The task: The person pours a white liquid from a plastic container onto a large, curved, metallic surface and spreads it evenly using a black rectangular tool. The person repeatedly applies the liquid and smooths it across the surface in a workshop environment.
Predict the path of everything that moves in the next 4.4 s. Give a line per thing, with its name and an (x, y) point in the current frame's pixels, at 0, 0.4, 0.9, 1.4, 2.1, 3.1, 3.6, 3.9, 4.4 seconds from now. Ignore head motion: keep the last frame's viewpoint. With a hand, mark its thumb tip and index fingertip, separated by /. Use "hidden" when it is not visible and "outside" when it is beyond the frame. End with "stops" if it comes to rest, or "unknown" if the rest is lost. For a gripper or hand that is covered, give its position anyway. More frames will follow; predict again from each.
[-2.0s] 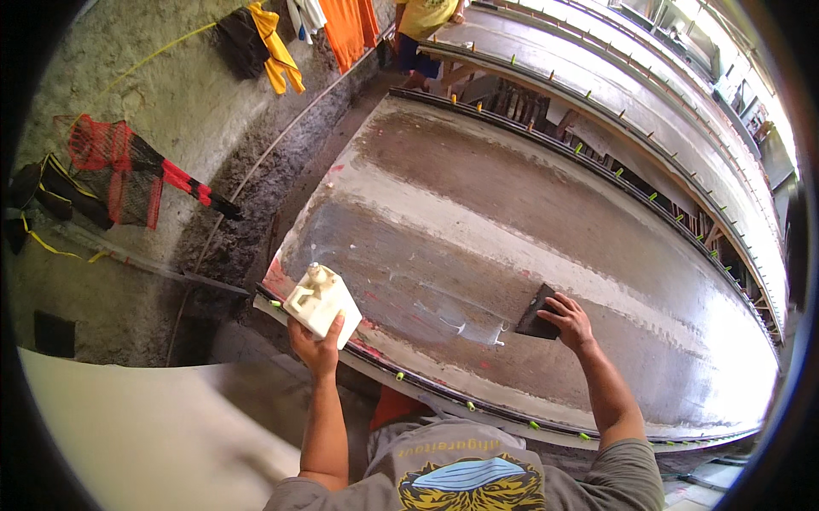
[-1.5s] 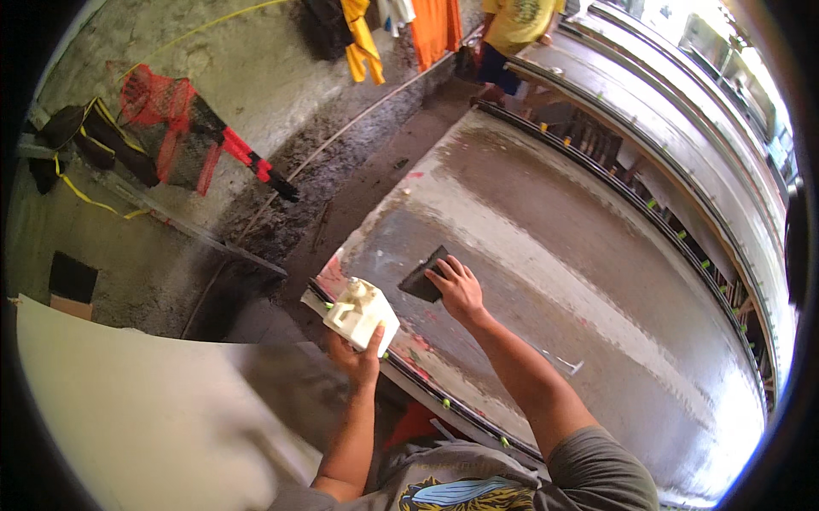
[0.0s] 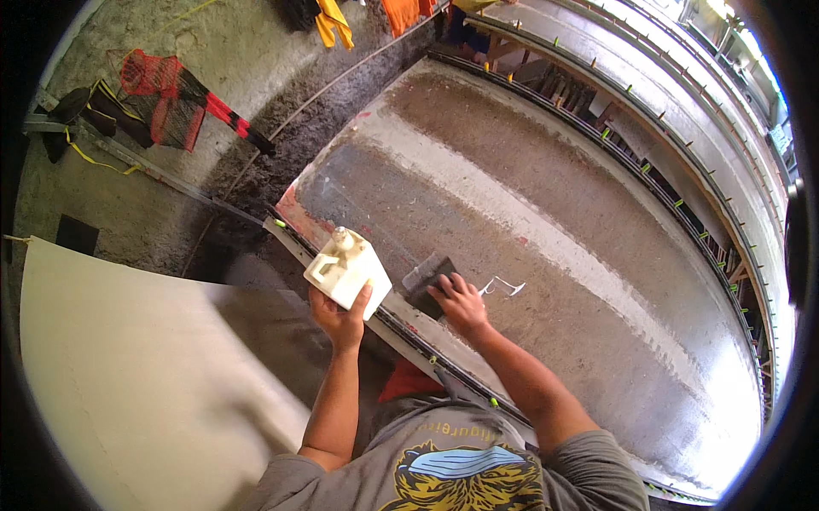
white plastic jug: (348, 272) (327, 271) (311, 278) (317, 287) (324, 297) (373, 301) (352, 285) (325, 255) (287, 206)
black rectangular scraper: (433, 287) (430, 271) (396, 265) (457, 312) (443, 292) (478, 292) (530, 282) (471, 264) (401, 201)
left hand: (365, 287)/(330, 267) (345, 283)/(314, 265) (329, 291)/(296, 274) (335, 299)/(302, 283) (342, 309)/(312, 292) (390, 318)/(359, 295) (367, 301)/(337, 279) (336, 273)/(312, 249) (295, 224)/(280, 204)
right hand: (448, 306)/(432, 286) (443, 291)/(430, 272) (408, 277)/(394, 262) (470, 321)/(447, 311) (452, 302)/(434, 290) (491, 306)/(475, 291) (525, 301)/(533, 281) (456, 277)/(478, 258) (415, 215)/(409, 201)

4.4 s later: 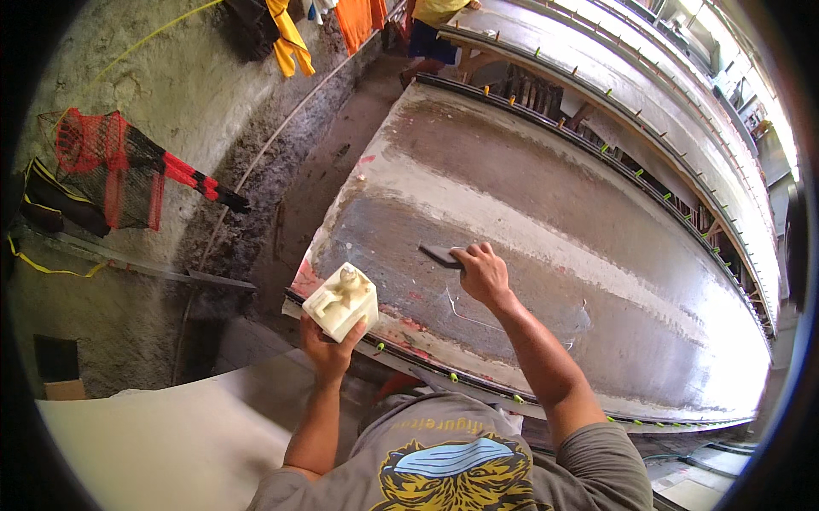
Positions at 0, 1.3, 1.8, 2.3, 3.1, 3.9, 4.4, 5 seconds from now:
white plastic jug: (340, 303) (361, 326) (386, 330) (452, 343) (448, 352) (469, 359) (525, 361) (528, 324)
black rectangular scraper: (443, 257) (434, 255) (511, 294) (552, 331) (571, 337) (570, 347) (603, 367) (612, 372)
left hand: (360, 323)/(330, 302) (381, 342)/(350, 326) (408, 344)/(372, 327) (468, 353)/(433, 342) (466, 362)/(432, 354) (486, 372)/(451, 361) (537, 370)/(510, 360) (539, 339)/(514, 319)
right hand: (461, 269)/(451, 254) (452, 260)/(434, 255) (528, 303)/(513, 295) (563, 340)/(551, 333) (581, 349)/(571, 341) (581, 358)/(571, 351) (612, 377)/(601, 373) (616, 385)/(610, 376)

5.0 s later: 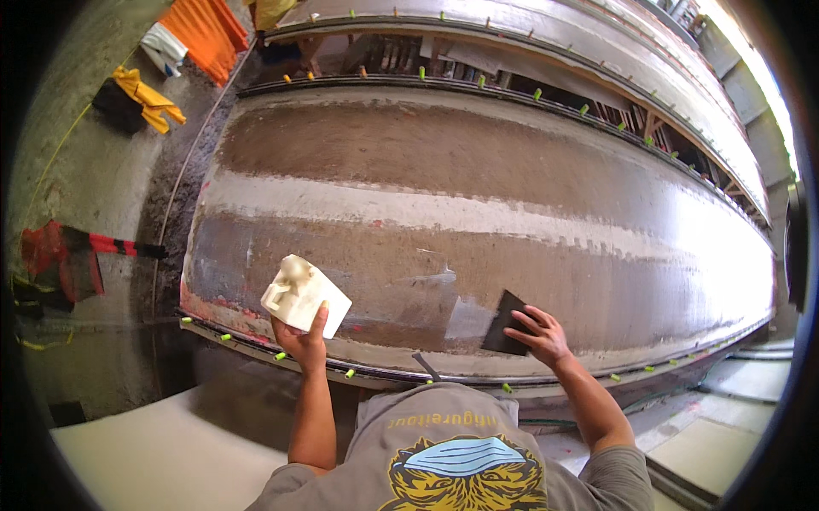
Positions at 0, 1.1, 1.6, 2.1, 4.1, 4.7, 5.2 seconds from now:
white plastic jug: (305, 295) (299, 275) (291, 288) (265, 287) (277, 300) (245, 272) (209, 266)
black rectangular scraper: (508, 324) (439, 327) (405, 312) (355, 314) (462, 286) (475, 302) (302, 277)
left hand: (322, 308)/(288, 293) (311, 294)/(287, 265) (303, 305)/(278, 277) (279, 302)/(253, 280) (293, 316)/(261, 293) (257, 290)/(235, 266) (218, 283)/(202, 260)
right hand: (523, 340)/(503, 331) (445, 339)/(458, 320) (407, 334)/(418, 312) (350, 331)/(346, 312) (479, 300)/(462, 291) (462, 316)/(472, 304) (310, 294)/(300, 276)

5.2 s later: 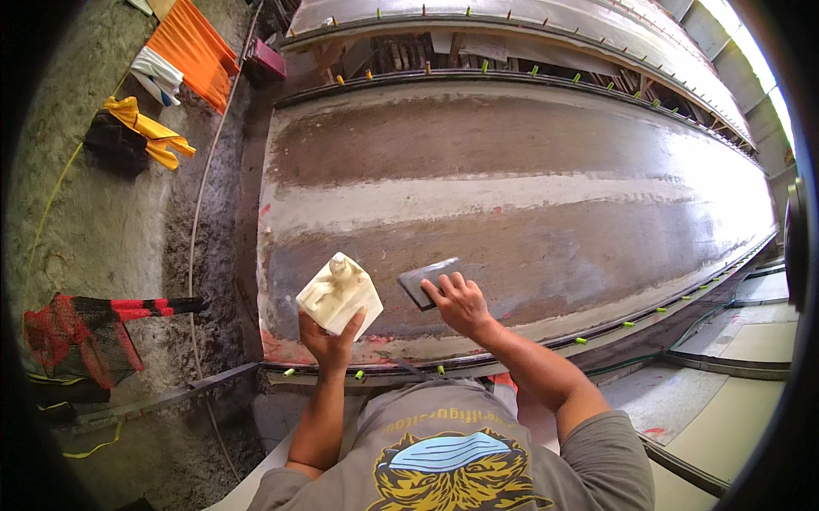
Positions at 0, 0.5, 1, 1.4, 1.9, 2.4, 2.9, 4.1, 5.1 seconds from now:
white plastic jug: (339, 296) (339, 296) (400, 295) (477, 282) (507, 270) (489, 279) (477, 285) (498, 278) (425, 284)
black rectangular scraper: (430, 282) (436, 314) (577, 292) (574, 288) (600, 275) (604, 267) (600, 271) (596, 276) (468, 312)
left hand: (360, 312)/(325, 291) (358, 312)/(322, 294) (422, 308)/(376, 290) (495, 295)/(457, 278) (523, 285)/(492, 266) (507, 293)/(477, 277) (494, 300)/(464, 283) (513, 296)/(480, 270) (440, 303)/(409, 278)
right hand: (442, 297)/(428, 282) (455, 325)/(431, 320) (590, 298)/(575, 297) (584, 297)/(574, 290) (607, 282)/(596, 279) (618, 266)/(601, 262) (611, 281)/(604, 259) (599, 271)/(609, 267) (479, 306)/(496, 298)

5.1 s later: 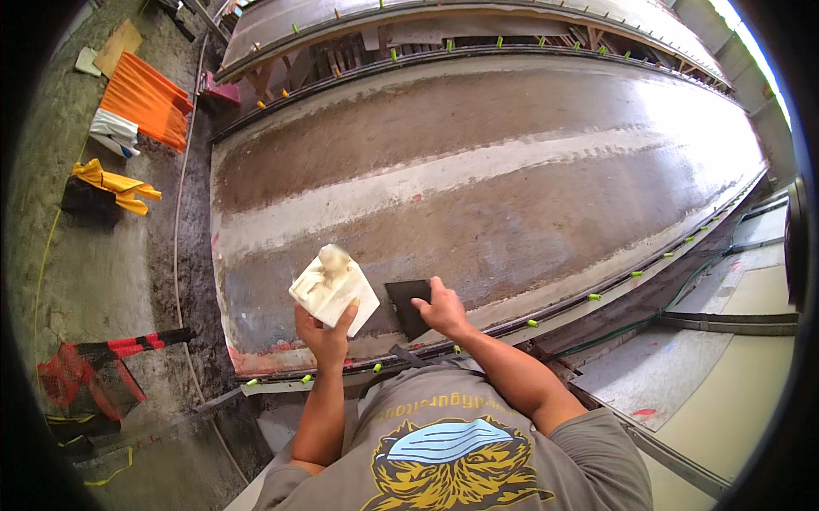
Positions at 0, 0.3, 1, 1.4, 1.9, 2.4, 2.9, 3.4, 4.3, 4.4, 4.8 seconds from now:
white plastic jug: (334, 289) (344, 285) (408, 275) (399, 285) (383, 287) (365, 290) (360, 289) (437, 253) (585, 192) (592, 192) (629, 187)
black rectangular scraper: (409, 307) (540, 266) (471, 270) (550, 243) (530, 224) (500, 219) (535, 252) (593, 243) (627, 250) stops
left hand: (351, 305)/(318, 284) (359, 301)/(328, 281) (420, 297)/(393, 268) (413, 306)/(387, 280) (399, 306)/(372, 287) (381, 311)/(353, 289) (377, 308)/(349, 288) (441, 277)/(415, 249) (578, 209)/(566, 181) (583, 206)/(576, 180) (617, 196)/(614, 174)
right hand: (420, 299)/(438, 289) (537, 257)/(553, 253) (477, 263)/(494, 257) (545, 233)/(561, 228) (534, 213)/(548, 208) (503, 207)/(518, 200) (539, 244)/(553, 234) (601, 237)/(610, 235) (636, 249)/(639, 250) stops

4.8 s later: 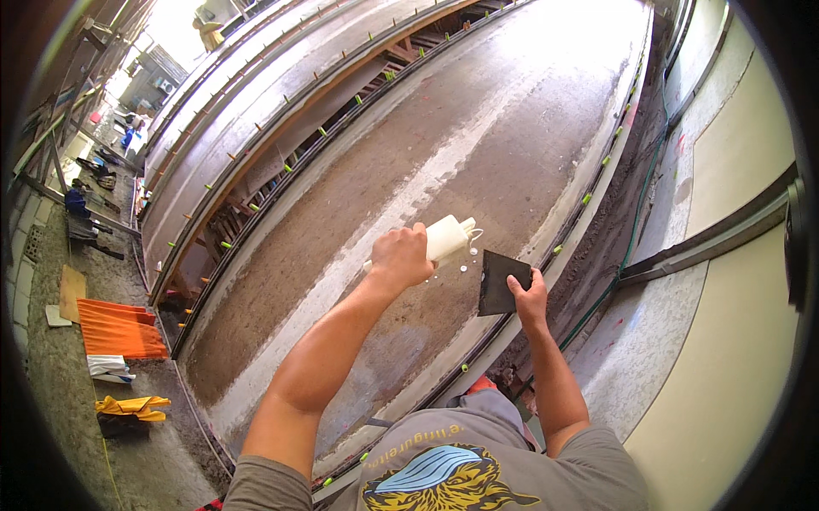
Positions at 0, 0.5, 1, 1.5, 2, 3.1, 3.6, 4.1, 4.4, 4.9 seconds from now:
white plastic jug: (442, 240) (375, 282) (350, 345) (333, 361) (307, 394) (285, 447) (275, 462) (272, 460) (269, 476) (286, 468)
black rectangular scraper: (503, 282) (495, 280) (492, 223) (477, 226) (366, 298) (321, 329) (299, 374) (343, 367) (288, 394) (404, 316)
left hand: (428, 264)/(414, 243) (375, 306)/(352, 289) (363, 359)/(335, 347) (351, 374)/(322, 363) (323, 409)/(295, 396) (299, 459)/(278, 451) (291, 473)/(269, 464) (288, 470)/(267, 462) (285, 480)/(261, 478) (297, 469)/(276, 474)
right hand: (511, 276)/(519, 270) (502, 272)/(512, 263) (493, 223)/(503, 212) (477, 237)/(480, 233) (378, 306)/(380, 295) (331, 343)/(329, 336) (309, 385)/(303, 377) (336, 384)/(330, 373) (300, 398)/(292, 394) (429, 316)/(410, 331)

